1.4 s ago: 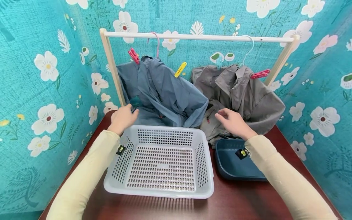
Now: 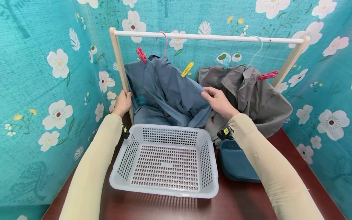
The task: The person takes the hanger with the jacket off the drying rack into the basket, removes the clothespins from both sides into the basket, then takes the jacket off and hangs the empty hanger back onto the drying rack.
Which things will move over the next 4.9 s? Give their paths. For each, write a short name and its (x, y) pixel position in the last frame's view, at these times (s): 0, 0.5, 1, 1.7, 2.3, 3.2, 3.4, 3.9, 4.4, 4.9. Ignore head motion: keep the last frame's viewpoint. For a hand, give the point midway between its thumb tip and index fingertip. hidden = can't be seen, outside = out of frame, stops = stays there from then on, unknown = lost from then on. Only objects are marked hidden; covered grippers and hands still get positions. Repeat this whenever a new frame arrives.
blue jacket: (169, 94) (170, 94) (172, 94) (182, 94) (186, 92) (190, 89) (191, 91) (193, 100) (192, 107) (190, 114)
pink hanger: (165, 56) (166, 55) (169, 56) (185, 57) (190, 53) (197, 50) (197, 53) (199, 63) (194, 78) (190, 87)
yellow clothespin: (188, 69) (189, 69) (191, 70) (207, 72) (214, 67) (223, 64) (223, 67) (225, 75) (221, 87) (217, 94)
red clothespin: (142, 55) (142, 55) (145, 55) (160, 56) (163, 54) (168, 50) (167, 52) (169, 63) (165, 82) (162, 92)
right hand: (204, 91) (205, 92) (205, 92) (220, 93) (228, 88) (237, 86) (237, 88) (239, 96) (238, 105) (235, 110)

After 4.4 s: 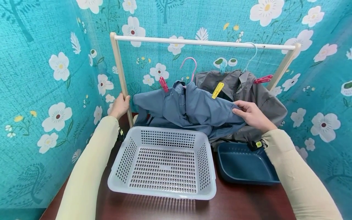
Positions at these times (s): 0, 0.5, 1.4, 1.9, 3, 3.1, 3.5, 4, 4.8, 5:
blue jacket: (190, 110) (188, 116) (190, 118) stops
pink hanger: (192, 81) (188, 90) (187, 94) (190, 95) stops
yellow clothespin: (218, 90) (214, 97) (214, 100) (216, 103) (215, 107) (215, 108) (214, 109) (215, 109) (228, 115) (231, 120)
red clothespin: (164, 85) (161, 95) (159, 100) (161, 102) stops
left hand: (130, 98) (128, 96) (155, 111) (156, 113) stops
right hand: (234, 108) (231, 113) (231, 115) (232, 118) (222, 106) (222, 104) (219, 102) (219, 102) (231, 109) (235, 115)

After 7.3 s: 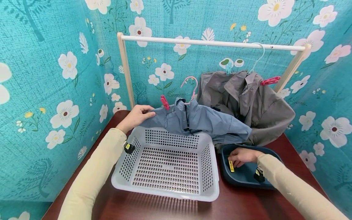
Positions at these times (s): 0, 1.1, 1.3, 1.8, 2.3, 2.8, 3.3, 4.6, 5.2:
blue jacket: (195, 120) (196, 120) (195, 120) (195, 120) (192, 122) (186, 127) (180, 127) (183, 125) (184, 126)
right hand: (232, 161) (234, 153) (231, 149) (215, 134) (198, 116) (180, 117) (172, 107) (170, 99) (170, 100)

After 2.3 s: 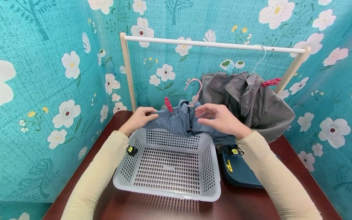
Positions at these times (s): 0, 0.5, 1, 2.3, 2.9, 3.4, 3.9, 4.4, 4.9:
blue jacket: (194, 123) (188, 127) (182, 127) (185, 125) (186, 126) (186, 125) (191, 125) (186, 121) (196, 119)
pink hanger: (195, 100) (196, 99) (196, 99) (200, 100) (201, 100) (200, 98) (199, 91) (196, 98) (194, 97)
red clothespin: (168, 105) (169, 105) (169, 106) (173, 106) (173, 106) (173, 103) (177, 107) (195, 126) (212, 138)
right hand: (200, 116) (183, 117) (175, 107) (172, 99) (172, 101) (173, 97) (178, 100) (195, 117) (210, 131)

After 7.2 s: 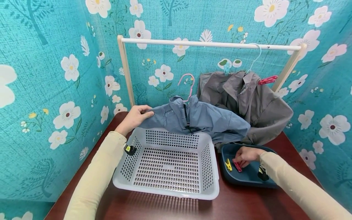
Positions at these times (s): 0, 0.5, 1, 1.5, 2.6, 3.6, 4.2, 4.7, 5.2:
pink hanger: (190, 97) (190, 97) (191, 97) (191, 97) (187, 97) (177, 102) (173, 101) stops
left hand: (157, 112) (157, 113) (158, 113) (158, 113) (155, 112) (167, 109) (163, 108) (164, 108) (163, 105)
right hand: (237, 162) (241, 159) (229, 144) (217, 120) (217, 106) (212, 111) (220, 109) (229, 107) (221, 110)

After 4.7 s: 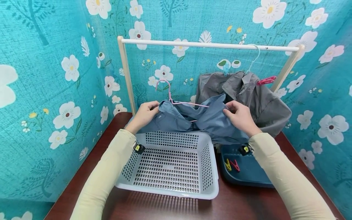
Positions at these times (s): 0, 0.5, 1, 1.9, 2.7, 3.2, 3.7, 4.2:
left hand: (164, 108) (163, 105) (171, 101) (169, 103) (167, 100) (166, 99) (166, 96) (171, 97)
right hand: (228, 107) (220, 110) (217, 112) (229, 112) (232, 117) (230, 120) (229, 127) (206, 143)

